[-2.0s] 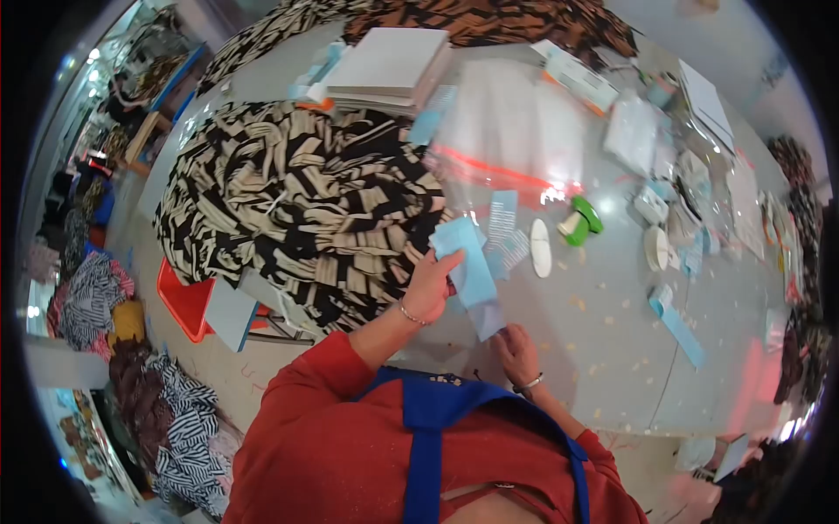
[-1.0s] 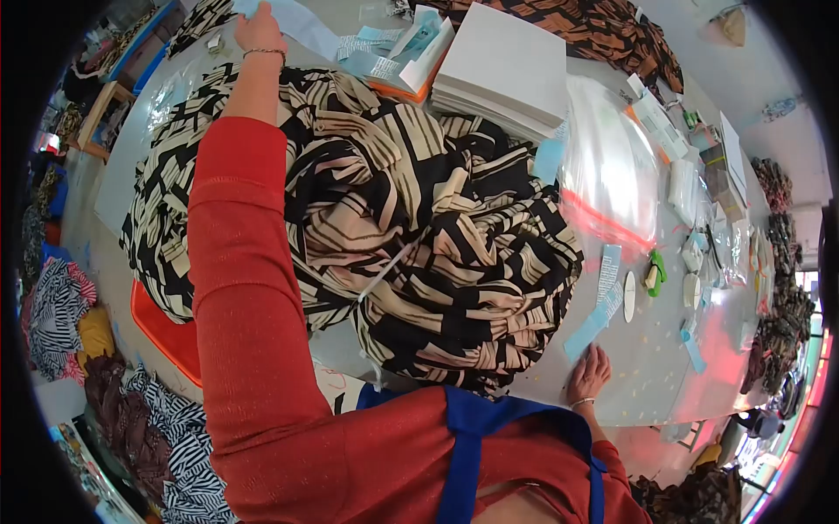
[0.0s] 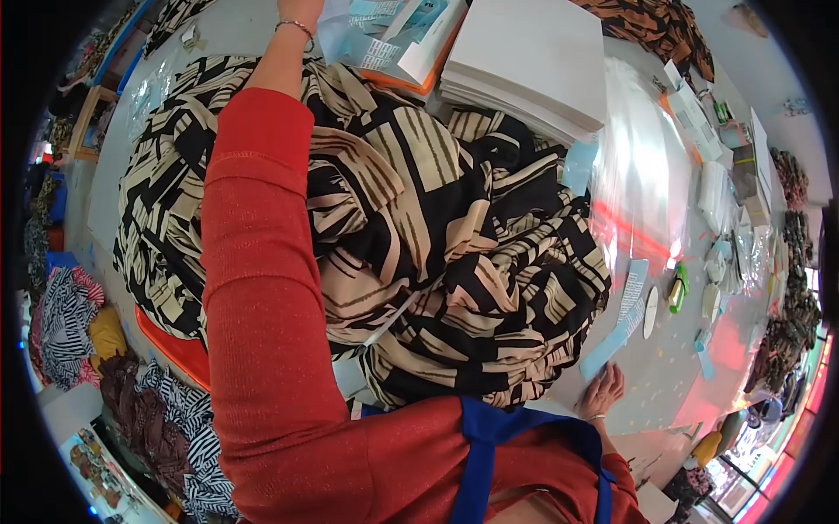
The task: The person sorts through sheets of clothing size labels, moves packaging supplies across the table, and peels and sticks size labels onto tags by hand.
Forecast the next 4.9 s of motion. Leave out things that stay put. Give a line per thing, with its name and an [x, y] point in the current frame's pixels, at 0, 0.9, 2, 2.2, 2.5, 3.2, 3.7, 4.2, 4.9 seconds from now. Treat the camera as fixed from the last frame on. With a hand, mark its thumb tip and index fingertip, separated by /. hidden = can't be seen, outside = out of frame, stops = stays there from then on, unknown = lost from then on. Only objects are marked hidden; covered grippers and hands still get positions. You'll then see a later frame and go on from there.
long blue label backing strip: [333, 26] [318, 28] [356, 36] [393, 46] [406, 40] [305, 9] [332, 12] [380, 15] [368, 16]
left hand: outside outside outside [409, 8]/outside [413, 11]/[401, 2] outside [327, 3]/outside [383, 16]/[382, 10] [346, 29]/[337, 3]

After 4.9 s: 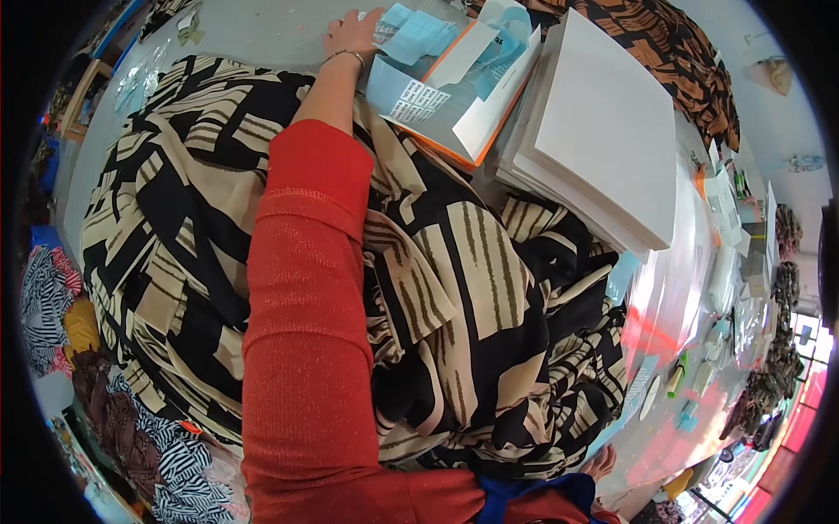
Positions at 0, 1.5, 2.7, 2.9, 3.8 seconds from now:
left hand: [378, 45]/[371, 10] [361, 31]/[349, 15] [366, 35]/[353, 10] [365, 41]/[353, 10] [361, 43]/[349, 16]

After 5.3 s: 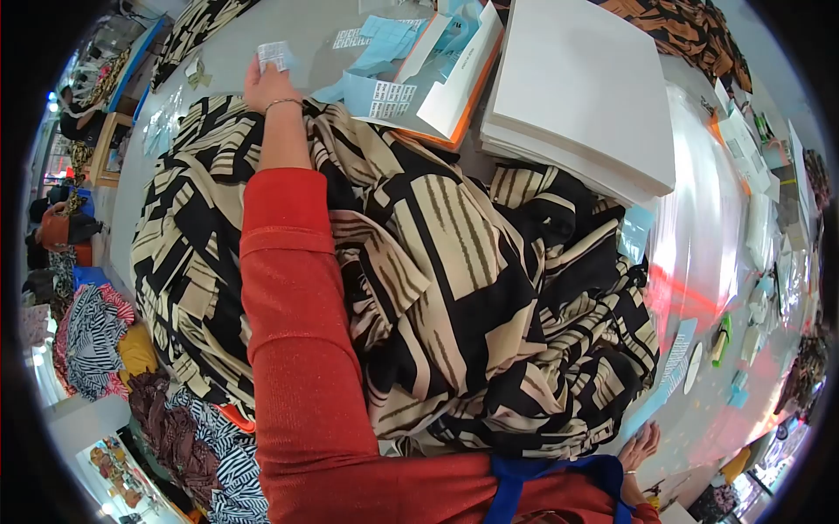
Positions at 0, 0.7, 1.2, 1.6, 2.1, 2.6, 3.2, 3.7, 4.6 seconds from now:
short blue size label sheet: [274, 56] [688, 238] [665, 467] [662, 466] [629, 470] [616, 473] [702, 230] hidden hidden
white and orange cardboard box: [434, 81] [434, 81] [434, 81] [434, 81] [434, 81] [434, 81] [434, 81] [442, 67] [427, 52]
left hand: [273, 63]/[260, 54] [672, 278]/[692, 178] [658, 471]/[684, 462] [656, 475]/[669, 443] [628, 477]/[643, 458] [608, 489]/[614, 493] [618, 366]/[611, 343] [447, 139]/[433, 98] [389, 124]/[364, 108]
right hand: [632, 440]/[649, 425] [634, 438]/[654, 426] [654, 476]/[674, 455] [653, 478]/[667, 453] [622, 477]/[629, 457] [622, 456]/[630, 453] [695, 248]/[690, 240] [658, 203]/[676, 194] [424, 127]/[415, 114]

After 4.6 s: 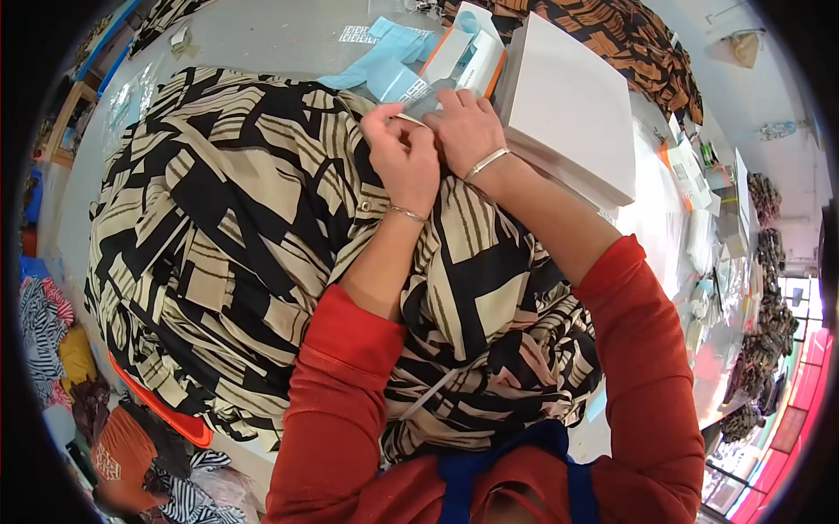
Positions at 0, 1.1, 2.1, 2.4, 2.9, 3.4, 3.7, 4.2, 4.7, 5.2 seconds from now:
white and orange cardboard box: [459, 68] [539, 36] [541, 51] [536, 51] [529, 53] [523, 49] [517, 47] [485, 45] [447, 70] [450, 73]
curled blue size label strip: hidden [422, 51] [387, 38] [392, 41] [389, 39] [388, 37] [389, 35] [386, 33] [329, 41] [326, 46]
left hand: [420, 125]/[400, 106] [447, 98]/[440, 82] [368, 49]/[368, 45] [368, 51]/[370, 45] [365, 50]/[368, 45] [365, 49]/[369, 45] [364, 50]/[368, 44] [361, 52]/[364, 45] [316, 65]/[313, 61] [315, 70]/[311, 66]
right hand: [440, 134]/[433, 121] [550, 33]/[551, 35] [554, 44]/[553, 40] [551, 46]/[552, 42] [548, 46]/[547, 42] [540, 45]/[544, 32] [539, 46]/[538, 33] [511, 46]/[506, 30] [459, 114]/[457, 117] [442, 130]/[450, 127]

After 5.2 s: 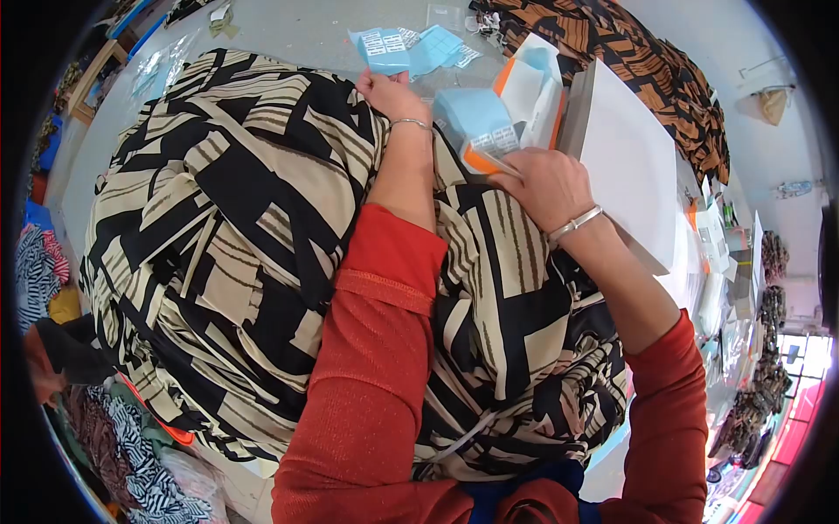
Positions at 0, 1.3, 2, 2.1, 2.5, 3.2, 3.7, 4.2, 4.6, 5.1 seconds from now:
white and orange cardboard box: [523, 107] [540, 131] stops
curled blue size label strip: [389, 50] [671, 49] [670, 353] [672, 328] [631, 280] [643, 298] stops
stack of white oval tags: hidden hidden [647, 414] [647, 414] [647, 414] [647, 414] [645, 411] [647, 413] [647, 423] [637, 444]
left hand: [373, 73]/[368, 67] [621, 55]/[623, 43] [599, 472]/[627, 451] [578, 478]/[605, 447] [564, 452]/[585, 427] [562, 440]/[582, 417] [603, 456]/[620, 441] [595, 495]/[606, 488] [593, 475]/[605, 458] outside/[719, 510]
right hand: [510, 168]/[518, 166] [698, 223]/[666, 195] [669, 373]/[657, 368] [671, 341]/[662, 332] [641, 281]/[644, 272] [667, 390]/[670, 382] [638, 423]/[650, 419] [639, 423]/[647, 419] [637, 429]/[642, 429] [643, 452]/[655, 446]

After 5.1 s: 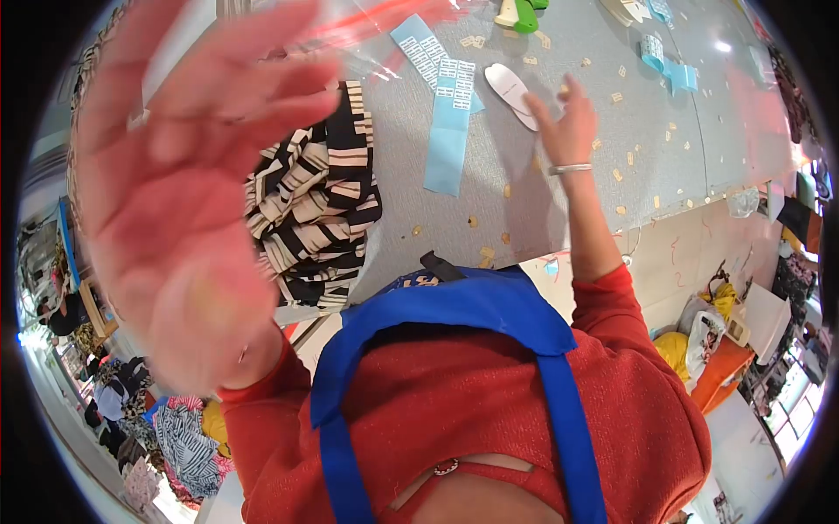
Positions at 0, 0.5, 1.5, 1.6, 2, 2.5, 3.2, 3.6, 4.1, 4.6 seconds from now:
half-used blue size label strip: [450, 127] [450, 127] [450, 127] [450, 114] [427, 177] [418, 185] [427, 198] [448, 199] [445, 203] [437, 214]
stack of white oval tags: [513, 97] [513, 97] [513, 97] [513, 97] [513, 97] [506, 95] [494, 172] stops

